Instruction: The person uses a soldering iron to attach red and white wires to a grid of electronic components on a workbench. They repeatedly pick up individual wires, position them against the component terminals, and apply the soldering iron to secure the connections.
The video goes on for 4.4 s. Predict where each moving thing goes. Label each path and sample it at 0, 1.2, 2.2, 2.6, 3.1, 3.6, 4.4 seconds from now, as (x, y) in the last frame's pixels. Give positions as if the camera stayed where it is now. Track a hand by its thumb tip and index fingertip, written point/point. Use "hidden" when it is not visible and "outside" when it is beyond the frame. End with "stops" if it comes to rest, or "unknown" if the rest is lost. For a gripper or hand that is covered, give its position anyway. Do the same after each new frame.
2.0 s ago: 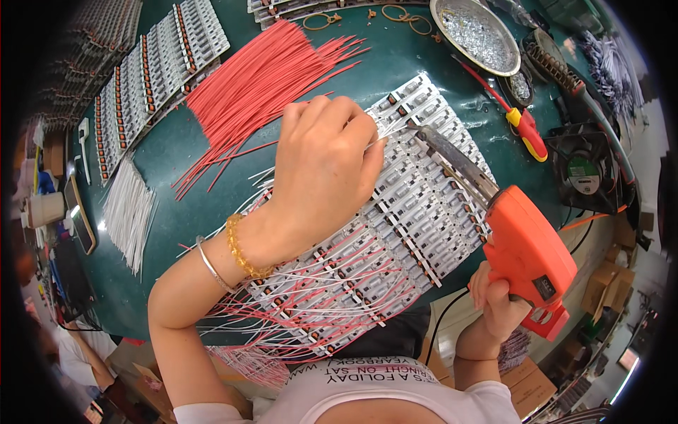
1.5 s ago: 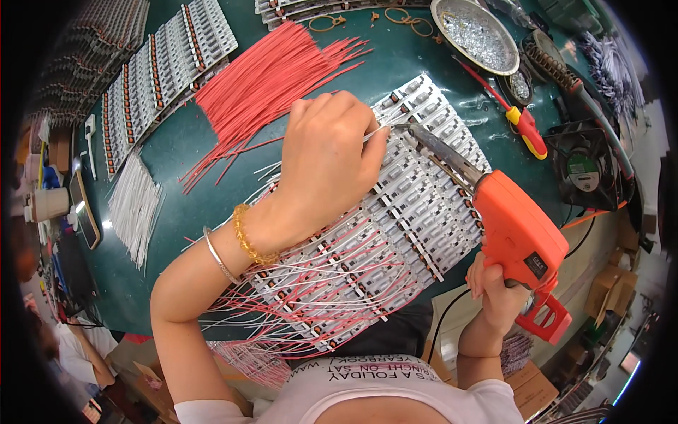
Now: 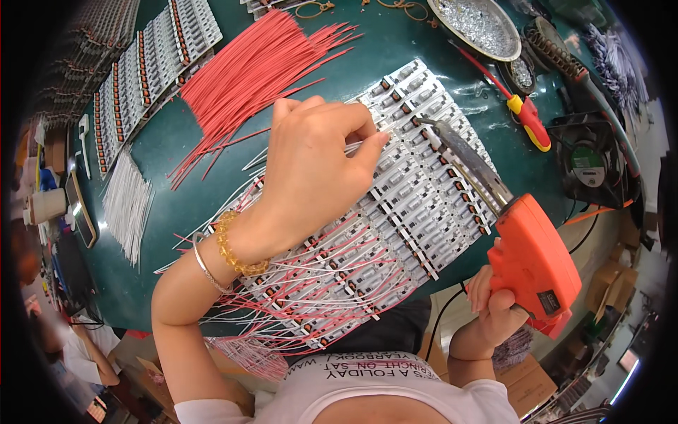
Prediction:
orange soldering gun: (527, 233) (533, 248) (518, 250) (528, 257) (512, 252) (512, 258) (521, 270)
small bunch of white wires: (358, 143) (349, 136) (367, 153) (369, 164) (375, 157) (376, 157) (389, 186)
left hand: (382, 142)/(366, 145) (378, 139)/(367, 136) (388, 150)/(378, 149) (389, 160)/(377, 156) (389, 167)/(376, 161) (388, 166)/(374, 159) (402, 176)/(395, 177)
right hand: (507, 301)/(502, 238) (509, 310)/(504, 244) (484, 313)/(498, 252) (502, 317)/(502, 255) (478, 315)/(485, 268) (476, 318)/(497, 264) (490, 321)/(497, 266)

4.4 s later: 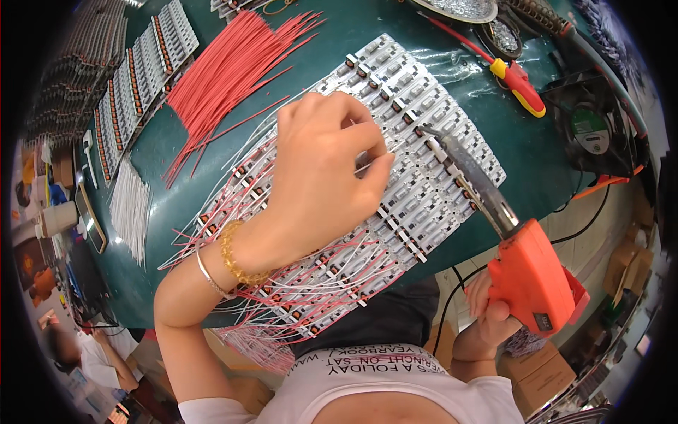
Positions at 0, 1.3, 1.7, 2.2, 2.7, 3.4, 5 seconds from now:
orange soldering gun: (524, 249) (554, 230) (548, 231) (546, 243) (522, 258) (520, 258) (529, 267)
small bunch of white wires: hidden hidden (148, 202) (173, 161) (389, 161) (389, 160) (399, 177)
left hand: (377, 154)/(369, 155) (251, 145)/(235, 149) (146, 201)/(142, 202) (176, 175)/(175, 181) (380, 168)/(370, 176) (379, 170)/(371, 176) (394, 180)/(384, 189)
right hand: (491, 307)/(499, 246) (530, 289)/(523, 229) (523, 289)/(516, 233) (517, 302)/(512, 241) (500, 322)/(494, 252) (493, 323)/(498, 257) (500, 328)/(496, 262)

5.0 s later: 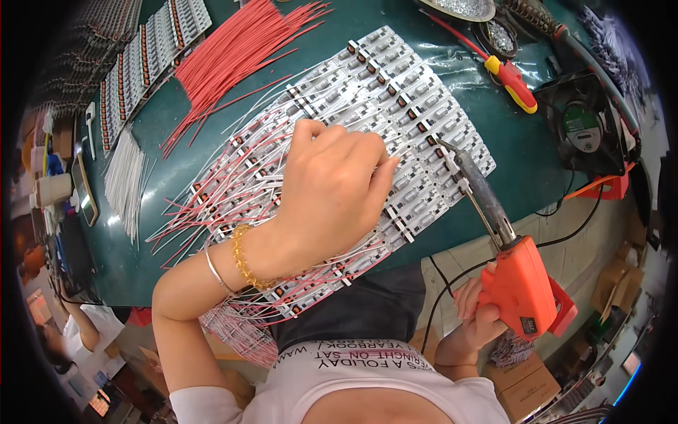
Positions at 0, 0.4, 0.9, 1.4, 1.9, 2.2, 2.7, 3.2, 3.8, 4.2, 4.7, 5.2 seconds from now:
orange soldering gun: (518, 260) (526, 267) (496, 271) (513, 269) (527, 271) (526, 271) (504, 282) (511, 289) (515, 295) (507, 293) (524, 297) (504, 298)
small bunch of white wires: (392, 159) (348, 180) (350, 183) (346, 177) (348, 183) (378, 186) (352, 193) (349, 193) (350, 201) (351, 204) (354, 201) (365, 200)
left hand: (387, 162)/(377, 169) (400, 179)/(391, 187) (399, 178)/(390, 191) (401, 177)/(391, 187) (398, 176)/(395, 175) (404, 183)/(392, 184) (405, 189)/(393, 190) (403, 189)/(393, 190) (413, 201)/(407, 205) (409, 202)/(405, 205) (414, 200)/(410, 203) (421, 207)/(416, 208)
right hand: (488, 319)/(485, 255) (492, 331)/(495, 264) (463, 322)/(466, 292) (476, 325)/(489, 267) (495, 326)/(495, 265) (498, 327)/(495, 265) (477, 332)/(469, 307) (475, 342)/(487, 283) (481, 351)/(490, 289) (478, 342)/(473, 311) (486, 352)/(492, 291) (480, 342)/(477, 310)

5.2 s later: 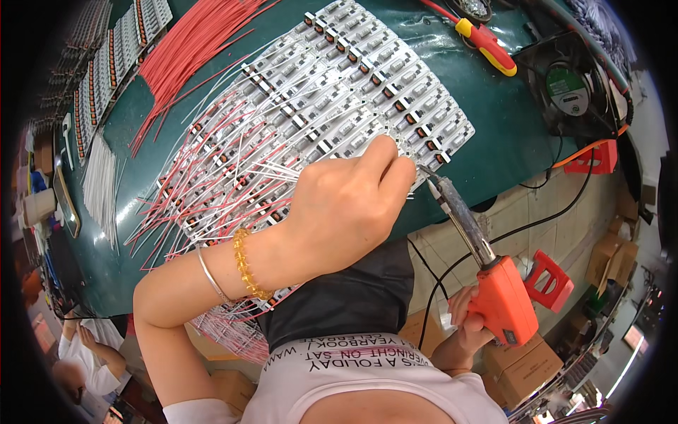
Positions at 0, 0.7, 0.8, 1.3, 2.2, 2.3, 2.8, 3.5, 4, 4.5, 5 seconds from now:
orange soldering gun: (498, 276) (495, 274) (503, 278) (523, 271) (607, 184) (591, 187) (542, 150) (470, 104) (480, 109) (503, 116) (483, 122)
small bunch of red wires: hidden hidden hidden hidden hidden (225, 14) (216, 18) (263, 65) (264, 64) (253, 71) (259, 77)
left hand: (396, 181)/(390, 182) (397, 180)/(391, 181) (396, 180)/(390, 181) (393, 198)/(393, 192) (209, 36)/(199, 24) (221, 12)/(211, 8) (236, 14)/(228, 24) (288, 51)/(273, 64) (289, 52)/(273, 64) (299, 55)/(281, 66) (302, 61)/(284, 74)
right hand: (475, 324)/(469, 291) (469, 329)/(476, 267) (471, 330)/(478, 269) (485, 326)/(487, 256) (569, 246)/(592, 219) (584, 244)/(602, 221) (499, 232)/(503, 167) (462, 159)/(455, 142) (461, 175)/(462, 132) (497, 192)/(478, 140) (474, 188)/(465, 156)

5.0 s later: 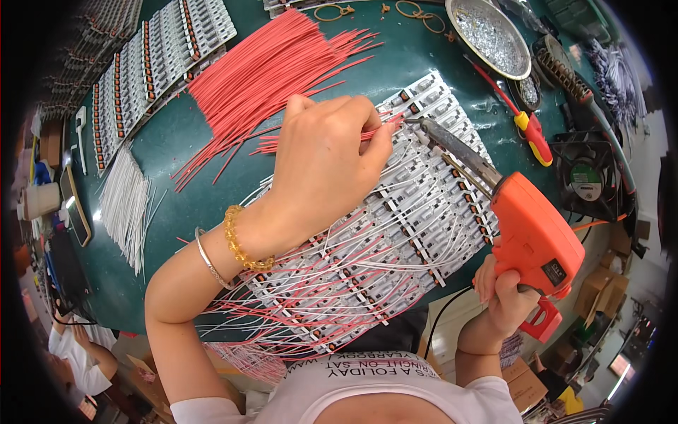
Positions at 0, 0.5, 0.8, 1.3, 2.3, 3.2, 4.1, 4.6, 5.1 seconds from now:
orange soldering gun: (523, 214) (527, 221) (532, 228) (527, 233) (534, 237) (520, 243) (528, 261) (517, 257) (520, 259)
small bunch of red wires: (341, 137) (344, 137) (353, 129) (347, 147) (347, 148) (354, 160) (366, 168) hidden hidden
left hand: (389, 132)/(368, 140) (389, 132)/(369, 140) (388, 126)/(374, 130) (387, 144)/(374, 147) (387, 141)/(375, 144) (392, 154)/(387, 159) (404, 167)/(392, 174) unknown
right hand: (512, 271)/(502, 233) (508, 279)/(505, 230) (516, 285)/(508, 230) (514, 293)/(508, 242) (517, 296)/(513, 239) (499, 298)/(500, 256) (512, 319)/(502, 261) (488, 313)/(497, 269) (498, 314)/(499, 261)

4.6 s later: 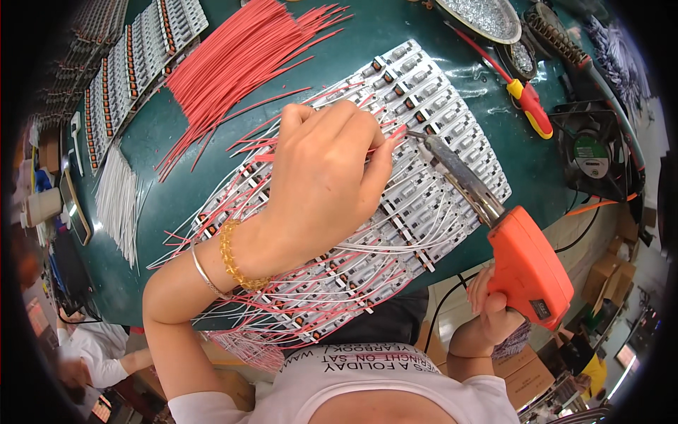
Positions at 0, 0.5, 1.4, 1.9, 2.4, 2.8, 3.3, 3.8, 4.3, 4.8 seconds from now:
orange soldering gun: (518, 240) (520, 242) (545, 239) (522, 234) (616, 162) (599, 206) (531, 259) (520, 263) (533, 265) (523, 270)
small bunch of red wires: hidden hidden (337, 146) (335, 146) (344, 143) (349, 134) (377, 159) (382, 162) (388, 135) (399, 172)
right hand: (486, 301)/(496, 252) (495, 302)/(498, 244) (510, 303)/(514, 237) (485, 290)/(498, 255) (588, 202)/(580, 176) (571, 256)/(564, 200) (509, 322)/(503, 258) (481, 322)/(496, 269) (501, 324)/(507, 257) (499, 330)/(495, 266)

